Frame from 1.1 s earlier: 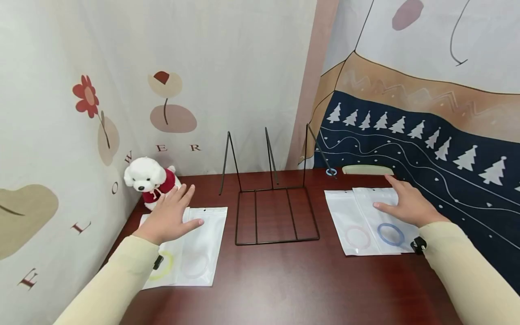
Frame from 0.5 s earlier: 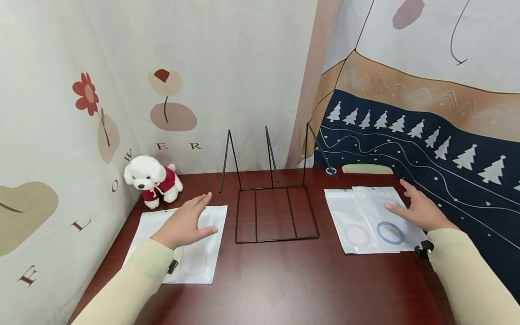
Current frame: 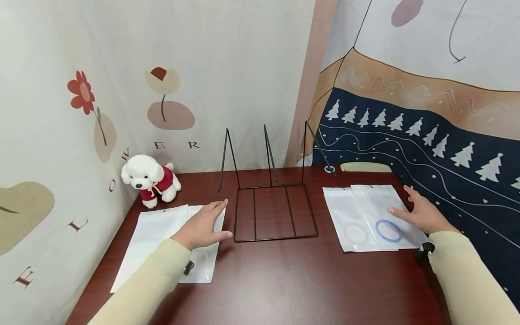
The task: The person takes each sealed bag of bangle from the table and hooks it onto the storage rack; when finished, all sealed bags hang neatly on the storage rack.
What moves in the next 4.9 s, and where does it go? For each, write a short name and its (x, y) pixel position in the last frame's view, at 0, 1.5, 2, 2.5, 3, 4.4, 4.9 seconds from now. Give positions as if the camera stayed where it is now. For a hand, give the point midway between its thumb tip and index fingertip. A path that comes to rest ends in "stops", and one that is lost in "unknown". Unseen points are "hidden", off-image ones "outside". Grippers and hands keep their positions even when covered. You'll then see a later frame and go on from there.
left hand: (222, 217) (230, 226) stops
right hand: (393, 199) (394, 206) (397, 207) (400, 209) (400, 211) (399, 207) (397, 205)

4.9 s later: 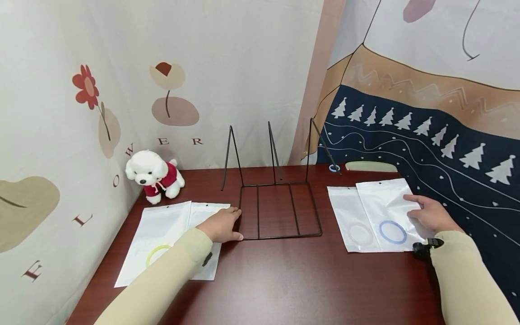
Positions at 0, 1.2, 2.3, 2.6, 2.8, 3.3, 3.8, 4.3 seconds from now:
sealed bag with blue bangle: (389, 213) (389, 212) (384, 212) (382, 212) (381, 211) (379, 209) (377, 208) (374, 208)

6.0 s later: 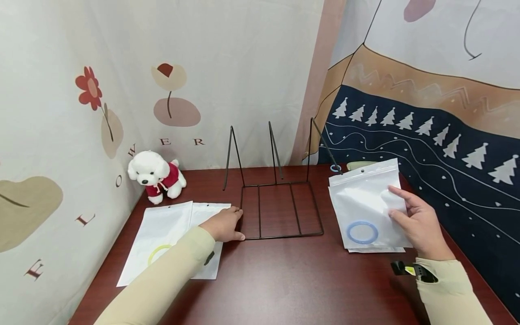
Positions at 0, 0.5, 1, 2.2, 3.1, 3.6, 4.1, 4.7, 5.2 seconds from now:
sealed bag with blue bangle: (369, 205) (367, 205) (365, 205) (359, 207) (352, 205) (349, 204) (347, 201) (341, 199) (338, 197)
right hand: (384, 197) (382, 198) (379, 199) (373, 201) (366, 198) (364, 196) (361, 194) (356, 191) (352, 191)

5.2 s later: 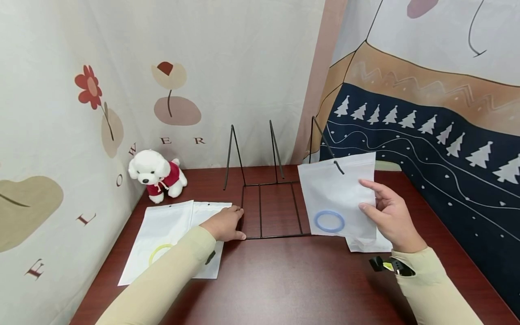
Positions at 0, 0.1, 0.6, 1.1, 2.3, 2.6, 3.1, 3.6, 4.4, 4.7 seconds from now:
sealed bag with blue bangle: (340, 197) (339, 195) (338, 194) (337, 193) (334, 192) (335, 192) (332, 188) (328, 184) (325, 177) (324, 174)
right hand: (353, 191) (353, 190) (352, 188) (352, 183) (352, 166) (351, 162) (348, 160) (345, 155) (340, 147) (338, 143)

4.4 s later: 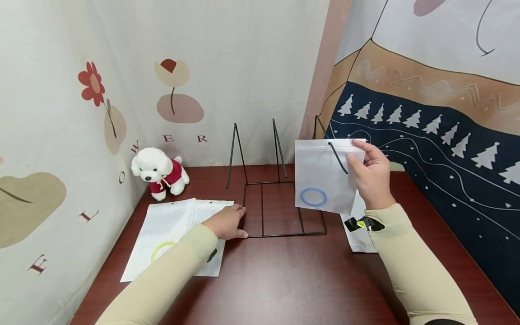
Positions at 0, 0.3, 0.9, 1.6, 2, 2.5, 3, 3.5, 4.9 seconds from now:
sealed bag with blue bangle: (328, 176) (327, 174) (323, 165) (319, 156) (318, 154) (318, 153) (317, 153) (318, 151) (315, 147)
right hand: (344, 146) (341, 142) (336, 135) (333, 126) (331, 123) (331, 122) (331, 121) (335, 118) (369, 143)

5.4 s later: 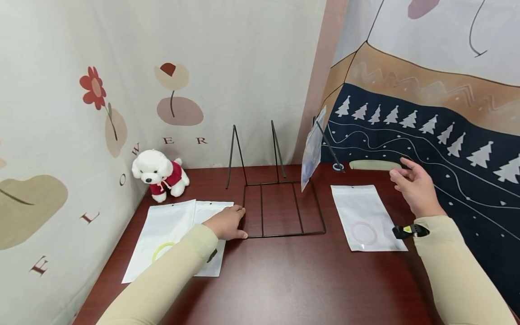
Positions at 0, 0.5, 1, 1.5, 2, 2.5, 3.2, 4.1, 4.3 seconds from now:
sealed bag with pink bangle: (363, 217) (363, 217) (363, 217) (363, 217) (363, 217) (362, 214) (366, 212) (367, 205) (368, 205)
right hand: (390, 164) (386, 183) (382, 194) (377, 203) (375, 210) (374, 209) (373, 205) (370, 192) (371, 192)

